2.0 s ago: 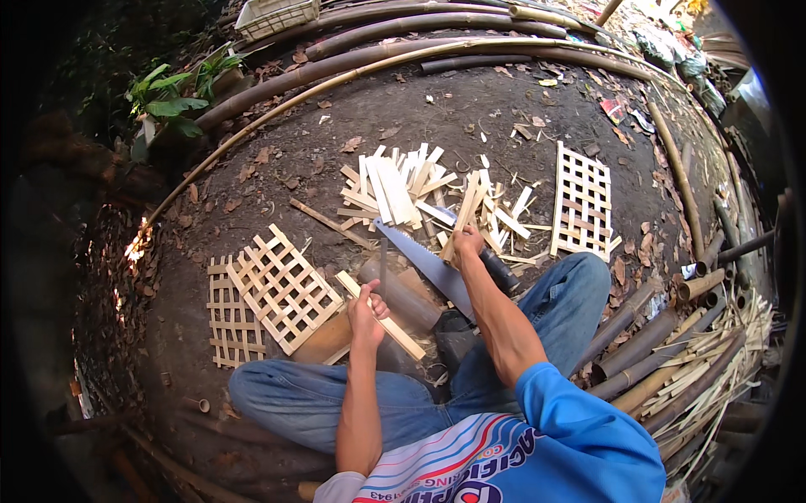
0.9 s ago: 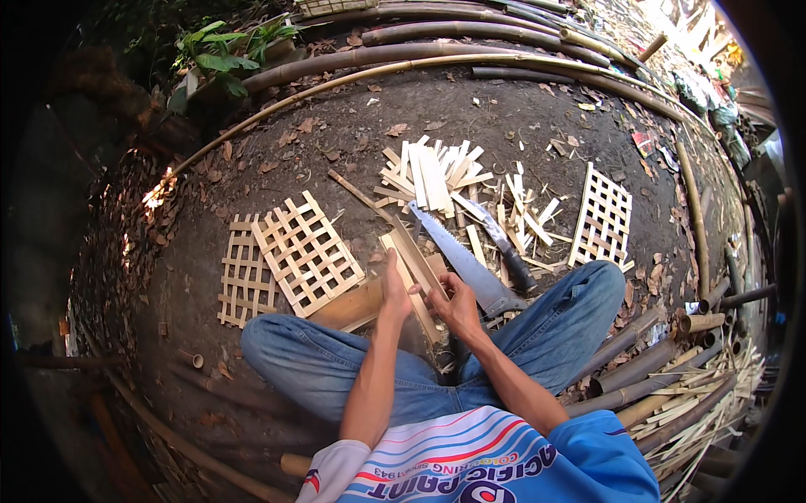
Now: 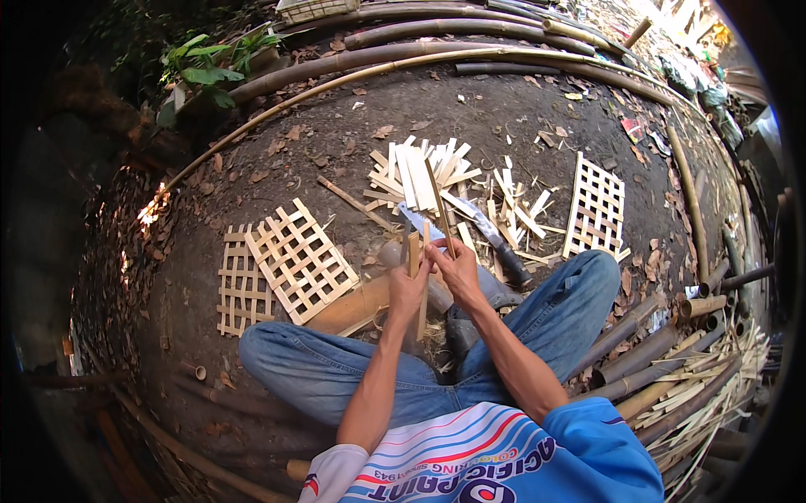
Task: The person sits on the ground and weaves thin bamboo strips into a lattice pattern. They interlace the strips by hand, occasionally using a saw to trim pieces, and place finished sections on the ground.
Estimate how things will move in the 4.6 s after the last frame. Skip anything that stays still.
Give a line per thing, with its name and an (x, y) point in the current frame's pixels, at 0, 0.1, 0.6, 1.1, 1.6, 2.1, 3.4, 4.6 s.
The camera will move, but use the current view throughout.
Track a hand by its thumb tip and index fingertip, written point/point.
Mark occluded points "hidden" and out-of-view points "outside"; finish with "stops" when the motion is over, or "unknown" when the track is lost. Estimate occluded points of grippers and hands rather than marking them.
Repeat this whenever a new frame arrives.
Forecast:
stack of flat bamboo strips: (422, 283) (423, 283) (425, 279) (429, 285) (429, 284) (429, 283) (427, 278) (399, 281)
few loose bamboo strips: (440, 209) (441, 209) (457, 211) (459, 191) (461, 193) (455, 197) (474, 212) (416, 239)
left hand: (430, 258)/(428, 253) (431, 259)/(429, 253) (429, 258)/(429, 256) (434, 261)/(436, 275) (437, 264)/(437, 272) (443, 264)/(436, 252) (443, 269)/(441, 253) (384, 249)/(398, 249)
right hand: (429, 247)/(429, 251) (432, 246)/(432, 250) (450, 247)/(452, 252) (435, 226)/(440, 236) (446, 232)/(444, 237) (449, 235)/(451, 240) (449, 240)/(449, 242) (419, 282)/(422, 277)

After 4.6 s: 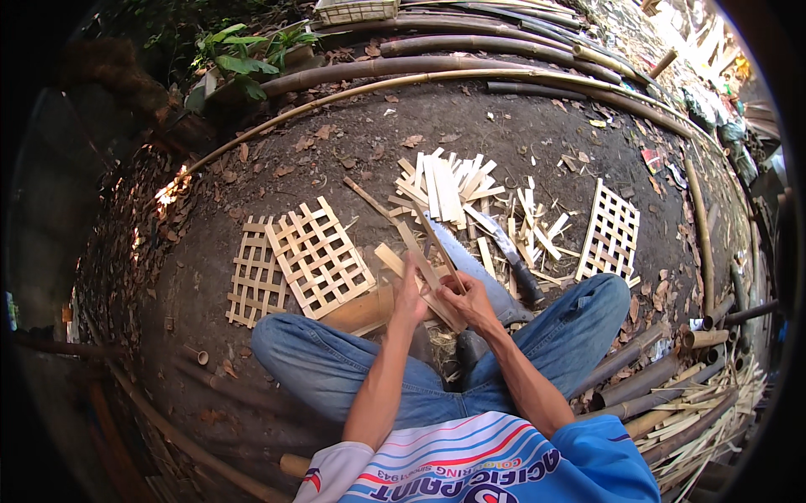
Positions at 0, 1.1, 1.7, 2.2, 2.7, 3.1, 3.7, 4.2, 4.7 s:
stack of flat bamboo strips: (418, 287) (420, 290) (422, 292) (424, 291) (414, 280) (410, 279) (437, 298) (440, 304) (439, 304)
few loose bamboo strips: (440, 248) (440, 255) (425, 272) (428, 284) hidden hidden hidden hidden hidden
left hand: (407, 255)/(420, 256) (389, 261)/(415, 264) (393, 259)/(419, 264) (394, 260)/(416, 269) (383, 264)/(413, 261) (382, 265)/(409, 268) (430, 259)/(449, 279) (439, 263)/(454, 288) (440, 264)/(454, 288)
right hand: (438, 289)/(442, 286) (442, 291)/(441, 291) (435, 301)/(439, 303) (438, 301)/(449, 305) (435, 303)/(439, 289) (431, 313)/(438, 294) (453, 259)/(461, 248) (488, 239)/(486, 246) (463, 252)/(463, 245)

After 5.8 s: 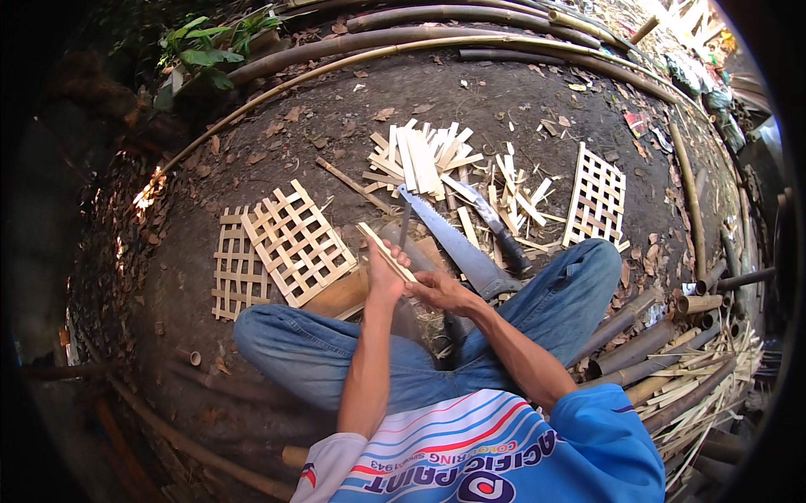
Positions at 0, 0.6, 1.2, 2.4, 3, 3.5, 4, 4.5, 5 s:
stack of flat bamboo strips: (388, 254) (382, 265) (378, 276) (389, 285) (396, 271) (374, 275) (381, 271) (379, 258) (391, 286)
left hand: (367, 236)/(388, 243) (353, 224)/(376, 230) (347, 232)/(370, 242) (339, 241)/(355, 250) (338, 244)/(359, 250) (318, 245)/(342, 252) (346, 240)/(361, 250) (332, 237)/(375, 229) (333, 246)/(363, 258)
right hand: (407, 286)/(411, 296) (407, 289)/(406, 300) (400, 299)/(409, 295) (413, 266)/(386, 303) (456, 254)/(422, 276) (412, 277)/(420, 288) (406, 289)/(415, 300) (406, 281)/(410, 299) (405, 283)/(400, 308)

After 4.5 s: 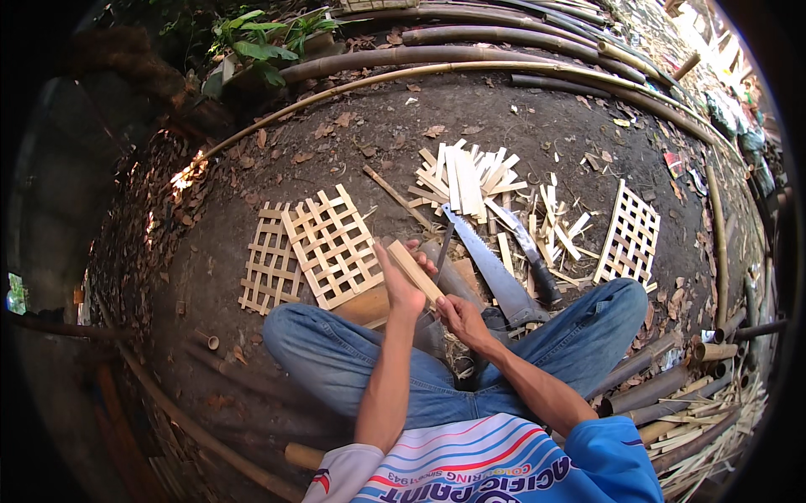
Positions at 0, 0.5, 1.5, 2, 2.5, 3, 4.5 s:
stack of flat bamboo strips: (417, 274) (425, 303) (416, 296) (416, 301) (410, 305) (409, 302) (418, 290)
left hand: (374, 247)/(417, 245) (373, 256)/(401, 271) (373, 267)/(383, 273) (372, 260)/(381, 270) (386, 254)/(392, 264) (377, 247)/(391, 261) (377, 250)/(407, 265)
right hand: (441, 300)/(441, 317) (439, 301)/(430, 325) (452, 318)/(430, 298) (443, 339)/(424, 318) (434, 363)/(413, 335) (434, 367)/(416, 323) (439, 315)/(445, 331)

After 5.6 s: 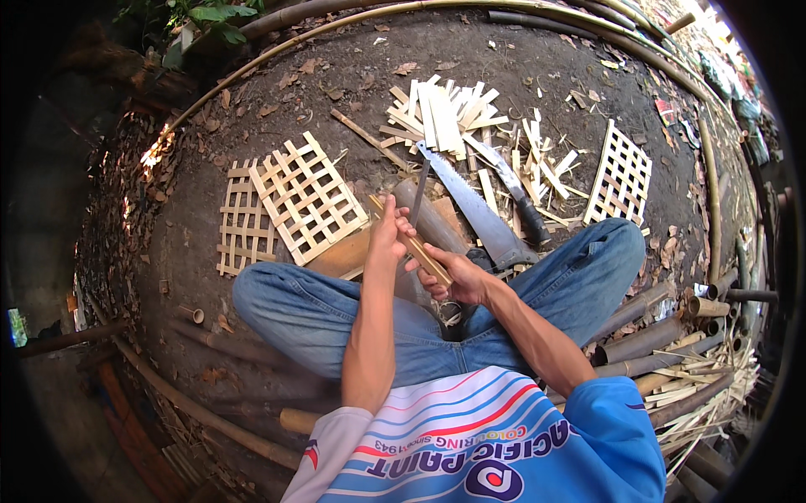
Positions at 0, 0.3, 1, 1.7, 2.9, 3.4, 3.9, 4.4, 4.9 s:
stack of flat bamboo strips: (411, 241) (413, 245) (416, 242) (412, 216) (402, 229) (371, 241) (406, 241) (408, 247) (408, 248)
thin dark metal ruler: (418, 197) (418, 197) (418, 197) (418, 197) (418, 197) (411, 205) (425, 243) (413, 251) (414, 251)
left hand: (387, 193)/(403, 210) (390, 196)/(406, 211) (401, 195)/(417, 213) (395, 183)/(417, 192) (378, 191)/(394, 195) (343, 205)/(359, 207) (388, 201)/(403, 206) (394, 208)/(409, 213) (394, 208)/(410, 213)
right hand: (428, 244)/(410, 270) (428, 244)/(415, 271) (423, 255)/(417, 271) (426, 248)/(428, 253) (425, 239)/(414, 254) (416, 198)/(428, 194) (416, 216)/(418, 210) (410, 229)/(410, 224) (412, 229)/(412, 225)

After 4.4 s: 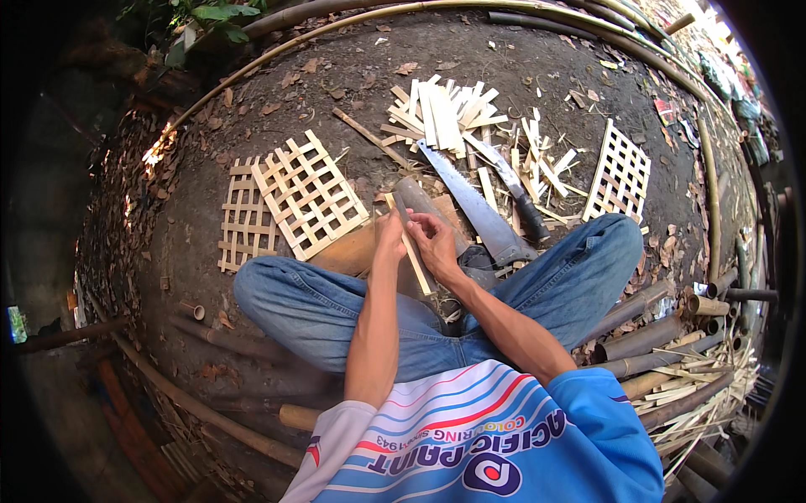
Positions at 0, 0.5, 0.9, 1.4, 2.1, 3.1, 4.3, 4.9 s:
stack of flat bamboo strips: (408, 244) (408, 245) (409, 245) (408, 246) (408, 241) (390, 225) (392, 237) (391, 241)
thin dark metal ruler: (413, 244) (414, 245) (416, 244) (413, 246) (409, 242) (394, 225) (396, 242) (393, 244)
left hand: (394, 205)/(409, 210) (395, 205)/(411, 210) (395, 205)/(411, 210) (396, 207)/(409, 210) (387, 202)/(409, 203) (369, 191)/(387, 194) (365, 202)/(381, 207) (362, 209)/(378, 211)
right hand: (410, 225)/(411, 221) (412, 225)/(412, 221) (412, 227)/(413, 223) (411, 229)/(413, 226) (411, 230)/(415, 223) (402, 234)/(397, 244) (402, 241)/(394, 257) (406, 247)/(401, 250)

